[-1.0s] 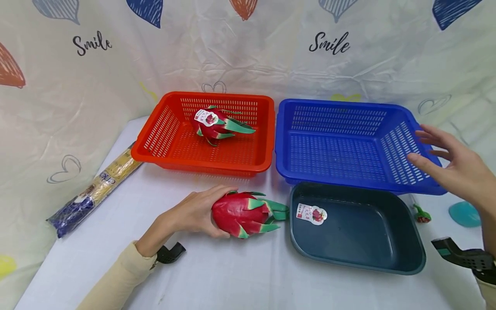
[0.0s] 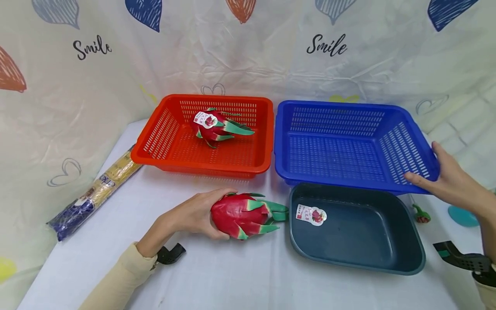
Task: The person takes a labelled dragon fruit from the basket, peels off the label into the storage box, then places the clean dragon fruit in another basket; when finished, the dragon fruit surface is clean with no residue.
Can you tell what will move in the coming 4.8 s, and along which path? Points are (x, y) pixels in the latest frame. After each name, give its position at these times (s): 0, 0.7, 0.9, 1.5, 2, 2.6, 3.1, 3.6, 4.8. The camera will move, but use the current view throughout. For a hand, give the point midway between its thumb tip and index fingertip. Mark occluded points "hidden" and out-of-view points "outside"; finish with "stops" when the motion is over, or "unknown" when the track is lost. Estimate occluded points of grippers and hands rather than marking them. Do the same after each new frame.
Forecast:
red dragon fruit: (242, 215) (234, 218) (226, 215) (208, 192) (221, 184) (233, 186) (262, 176) (326, 140) (358, 114)
left hand: (240, 217) (231, 218) (225, 215) (205, 194) (216, 186) (227, 189) (256, 175) (321, 137) (360, 111)

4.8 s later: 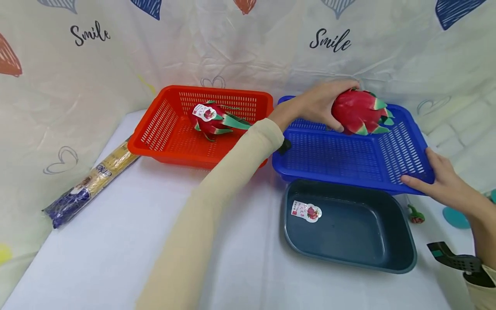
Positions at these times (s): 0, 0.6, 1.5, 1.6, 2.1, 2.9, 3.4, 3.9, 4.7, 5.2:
red dragon fruit: (360, 112) (347, 126) (337, 128) (336, 128) (336, 130) stops
left hand: (361, 109) (349, 123) (340, 124) (339, 124) (336, 125) (335, 124) (335, 125) (336, 123) (344, 110) (346, 108)

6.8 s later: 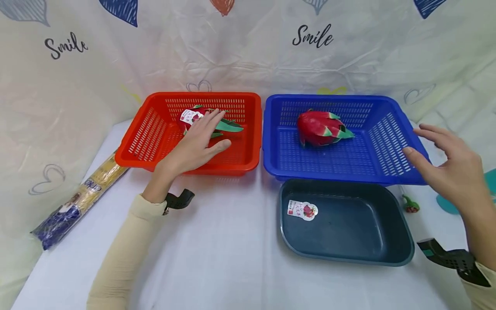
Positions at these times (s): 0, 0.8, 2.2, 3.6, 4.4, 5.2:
left hand: (235, 128) (177, 136) (140, 141) stops
right hand: (418, 141) (381, 147) (252, 137) (196, 79) (196, 104) (195, 118)

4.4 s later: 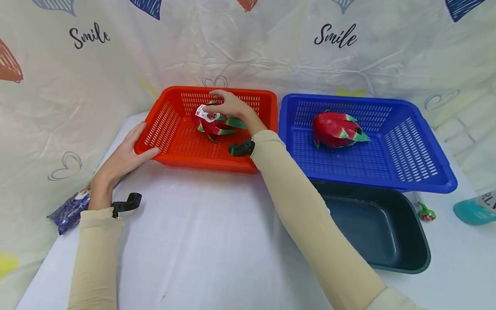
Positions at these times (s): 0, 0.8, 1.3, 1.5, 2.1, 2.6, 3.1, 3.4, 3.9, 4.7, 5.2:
right hand: (212, 100) (210, 114) stops

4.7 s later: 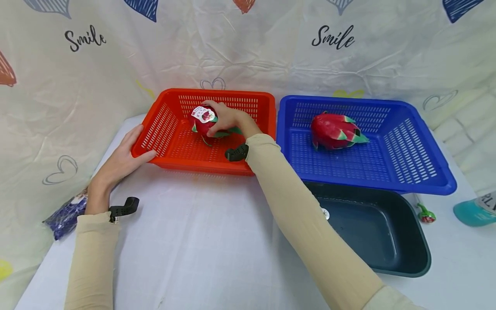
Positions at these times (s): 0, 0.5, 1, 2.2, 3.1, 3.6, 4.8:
red dragon fruit with label: (211, 121) (211, 121) (201, 117) (198, 149) (215, 207) (220, 219) (226, 221)
white fruit label sticker: (203, 114) (203, 114) (192, 112) (198, 143) (217, 202) (219, 213) (223, 215)
right hand: (209, 118) (209, 119) (200, 115) (204, 146) (224, 207) (227, 218) (232, 220)

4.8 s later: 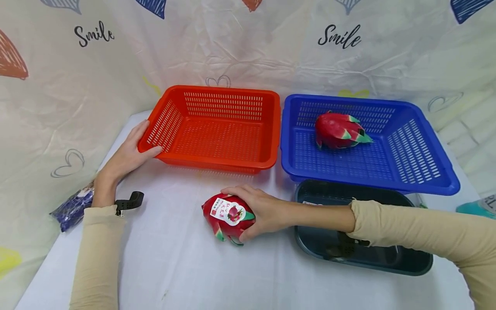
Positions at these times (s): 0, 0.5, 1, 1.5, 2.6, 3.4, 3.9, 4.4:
left hand: (160, 132) (161, 132) (194, 149) (231, 207) (238, 213) stops
right hand: (236, 216) (239, 216) (243, 215) (250, 218) (248, 212) (240, 214) stops

